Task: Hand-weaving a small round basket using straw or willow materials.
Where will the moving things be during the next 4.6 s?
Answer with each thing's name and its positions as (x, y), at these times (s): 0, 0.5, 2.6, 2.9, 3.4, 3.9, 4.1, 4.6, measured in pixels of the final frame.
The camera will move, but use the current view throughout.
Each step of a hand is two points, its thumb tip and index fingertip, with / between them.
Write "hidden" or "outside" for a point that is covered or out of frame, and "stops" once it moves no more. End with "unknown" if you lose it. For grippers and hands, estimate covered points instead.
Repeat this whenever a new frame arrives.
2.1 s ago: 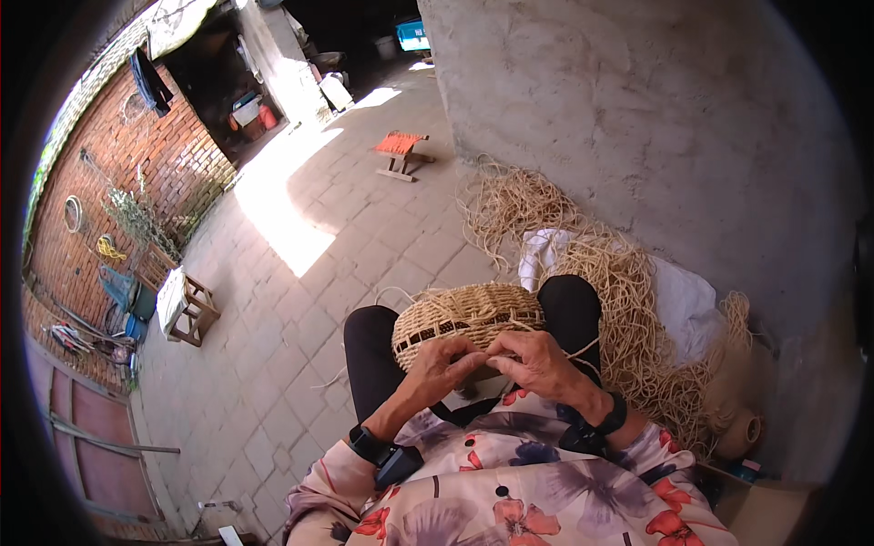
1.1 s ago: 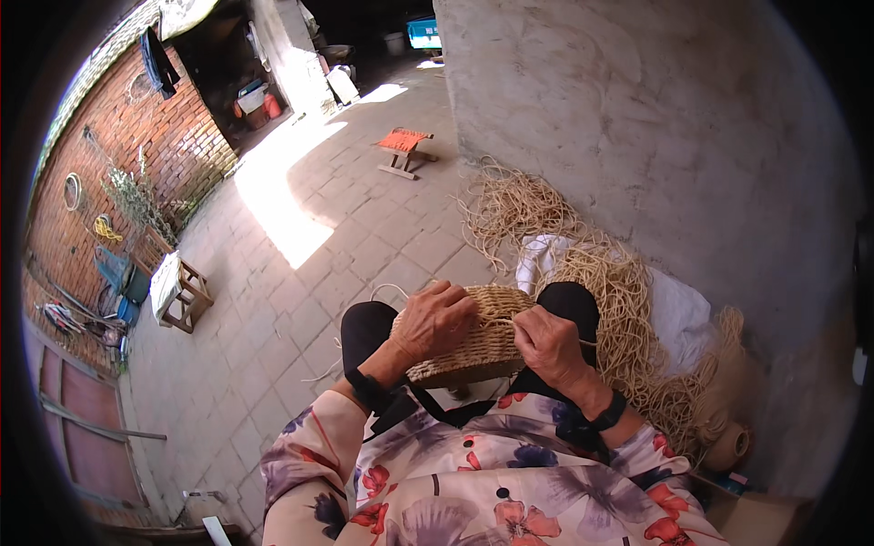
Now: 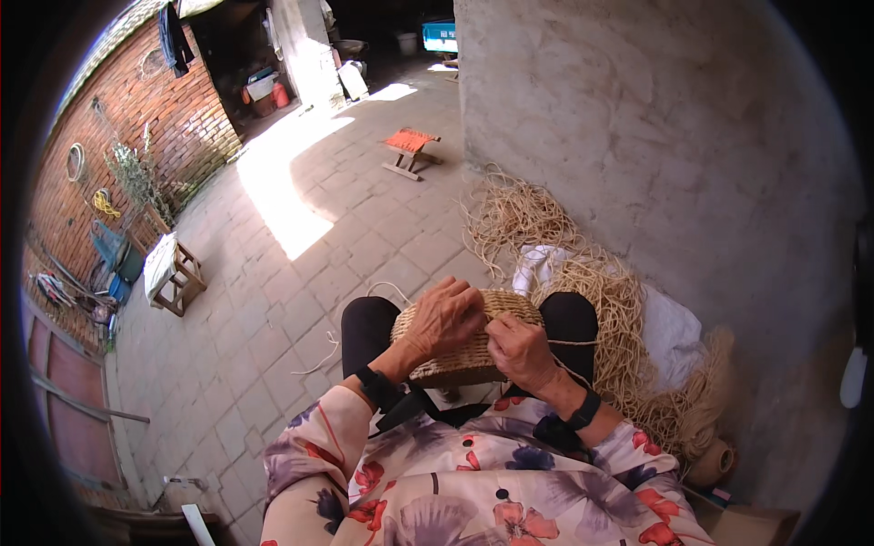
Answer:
left hand: (477, 315)/(473, 308) (469, 336)/(475, 326) (440, 332)/(441, 325) (452, 343)/(441, 338) (447, 329)/(449, 331) (391, 325)/(393, 327) (394, 327)/(395, 328) (418, 338)/(416, 317)
right hand: (494, 336)/(495, 334) (493, 330)/(487, 318) (479, 328)/(486, 331) (466, 330)/(474, 330) (464, 328)/(472, 329) (486, 315)/(487, 303) (442, 329)/(440, 319) (462, 332)/(460, 329)

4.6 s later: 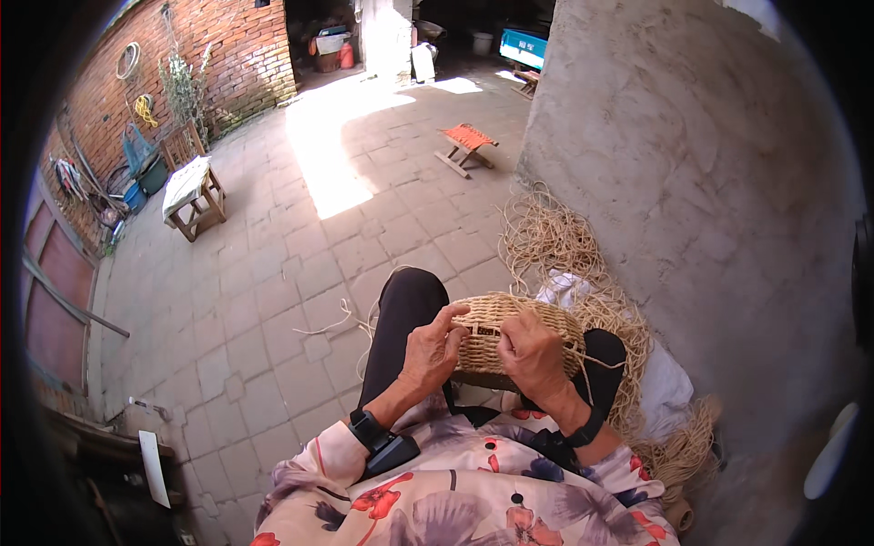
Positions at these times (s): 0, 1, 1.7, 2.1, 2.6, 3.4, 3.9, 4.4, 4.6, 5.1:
round woven straw basket: (511, 341) (511, 342) (509, 337) (510, 342) (509, 341) (498, 338) (533, 339) (494, 337) stops
long straw weaving strand: (601, 363) (598, 362) (597, 356) (597, 362) (595, 362) (584, 359) (609, 362) (579, 358) (581, 358) (391, 306)
left hand: (459, 330)/(461, 310) (469, 344)/(469, 302) (462, 330)/(458, 296) (457, 330)/(459, 304) (459, 320)/(468, 305) (446, 280)/(450, 273) (619, 442)/(640, 396) (438, 310)/(439, 302) (451, 321)/(453, 317) (375, 301)/(369, 304)
right hand: (506, 335)/(506, 332) (488, 333)/(495, 332) (487, 334)/(493, 332) (488, 335)/(492, 333) (474, 336)/(475, 331) (458, 333)/(459, 333) (505, 357)/(495, 344) (462, 324)/(466, 317) (461, 325)/(464, 316) (470, 340)/(473, 328)

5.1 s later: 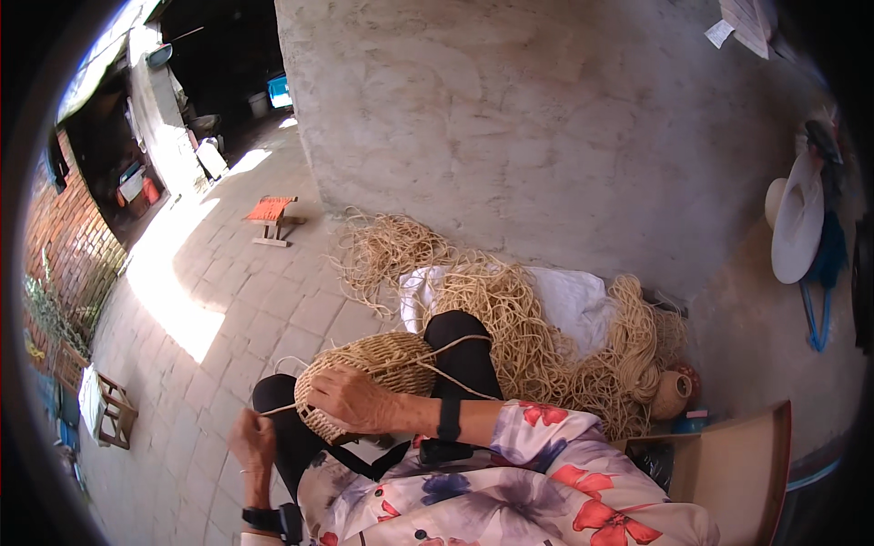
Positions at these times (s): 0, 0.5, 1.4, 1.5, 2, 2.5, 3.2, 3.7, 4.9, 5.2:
long straw weaving strand: (279, 409) (283, 425) (283, 425) (283, 425) (288, 420) (288, 420) (276, 427) (275, 429) (282, 419) (282, 421)
left hand: (254, 420)/(252, 425) (200, 483)/(192, 473) (221, 457)/(213, 446) (260, 436)/(254, 422) (270, 434)/(273, 435) (270, 430)/(267, 423) (354, 387)/(353, 385) (355, 386)/(354, 384) (313, 417)/(313, 417) (309, 421)/(307, 415)
right hand: (323, 412)/(318, 401) (499, 297)/(509, 308) (456, 308)/(465, 315) (453, 316)/(456, 315) (432, 345)/(427, 351) (417, 362)/(406, 361) (421, 361)/(408, 358) (421, 358)/(406, 356) (355, 387)/(342, 386) (340, 389)/(327, 389)

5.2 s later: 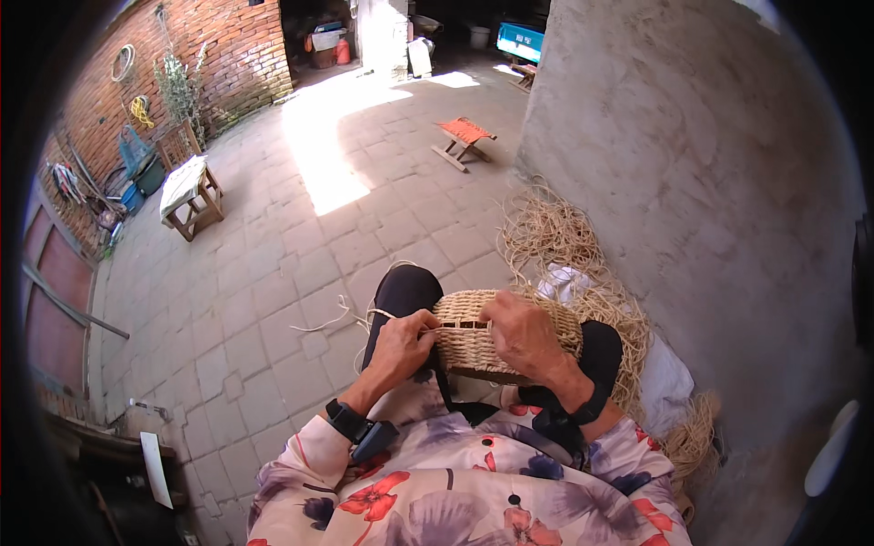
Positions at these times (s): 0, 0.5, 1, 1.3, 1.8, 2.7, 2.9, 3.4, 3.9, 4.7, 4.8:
round woven straw basket: (505, 336) (506, 337) (510, 318) (509, 326) (509, 323) (509, 323) (509, 323) (509, 323) (509, 323) (505, 333) (506, 331)
long straw weaving strand: (384, 314) (385, 315) (376, 319) (369, 323) (574, 366) (516, 340) (531, 292) (525, 348) (512, 348) (559, 336) (556, 339)
left hand: (433, 333)/(434, 327) (439, 360)/(441, 313) (447, 347)/(449, 299) (450, 337)/(453, 298) (497, 374)/(522, 361) (475, 346)/(472, 345) (425, 285)/(420, 308) (510, 351)/(512, 342) (506, 349)/(506, 344) (466, 362)/(471, 361) (469, 357)/(474, 354)
right hand: (497, 327)/(486, 319) (477, 358)/(465, 324) (561, 328)/(567, 292) (565, 344)/(590, 313) (522, 327)/(522, 312) (585, 356)/(563, 368) (649, 313)/(643, 313) (557, 358)/(553, 351) (551, 357)/(559, 341) (587, 343)/(588, 339) (582, 348)/(585, 344)

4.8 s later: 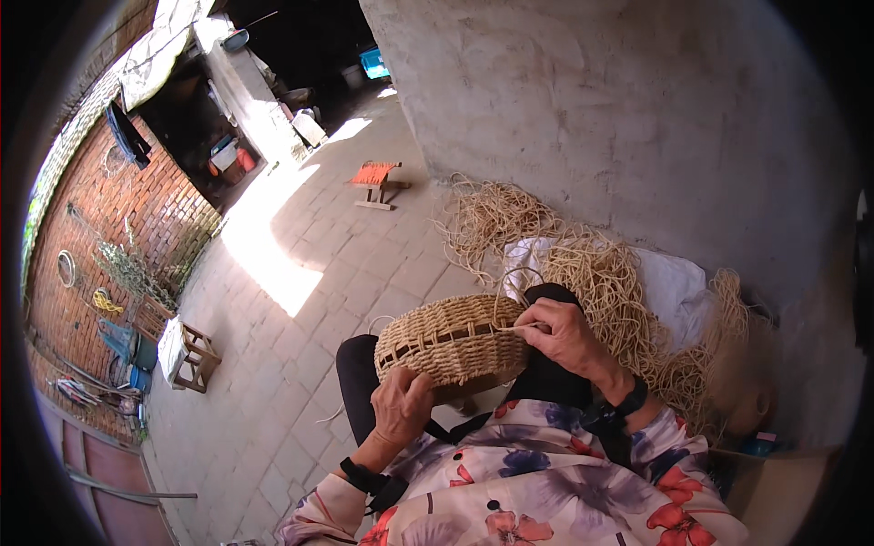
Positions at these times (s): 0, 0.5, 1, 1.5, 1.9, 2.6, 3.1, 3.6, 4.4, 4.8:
long straw weaving strand: (508, 329) (567, 331) (565, 354) (482, 334) (478, 329) (444, 337) (449, 339) (448, 341) (460, 343) (461, 336)
left hand: (430, 388)/(428, 384) (459, 344)/(461, 337) (460, 342)/(461, 337) (460, 337)/(459, 334) (455, 335)/(447, 326) (414, 351)/(413, 344) unknown
right hand: (521, 331)/(524, 325) (493, 332)/(495, 328) (484, 333)/(480, 327) (488, 326)/(482, 315) (495, 321)/(490, 307) (474, 330)/(474, 329) (483, 334)/(483, 334) (461, 342)/(461, 339) (450, 326)/(450, 313) (462, 319)/(457, 309)

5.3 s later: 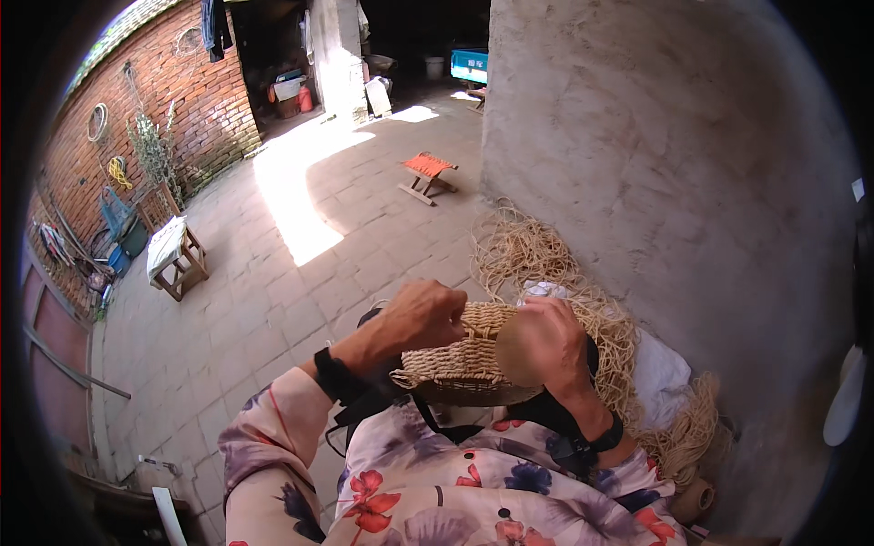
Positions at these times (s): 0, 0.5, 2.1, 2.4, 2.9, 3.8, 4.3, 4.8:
long straw weaving strand: (478, 333) (464, 332) (560, 354) (560, 353) (567, 354) (573, 357) (298, 365) (317, 371)
left hand: (451, 322)/(445, 315) (451, 331)/(451, 326) (449, 336)/(452, 329) (449, 340)/(448, 336) (450, 351)/(449, 334) (438, 327)/(436, 327) (192, 385)/(184, 381) (172, 391)/(163, 379)
right hand: (520, 325)/(522, 310) (470, 339)/(469, 333) (483, 341)/(490, 344) (480, 336)/(486, 338) (479, 334)/(484, 335) (474, 347)/(477, 335) (593, 340)/(595, 333) (559, 342)/(559, 327)

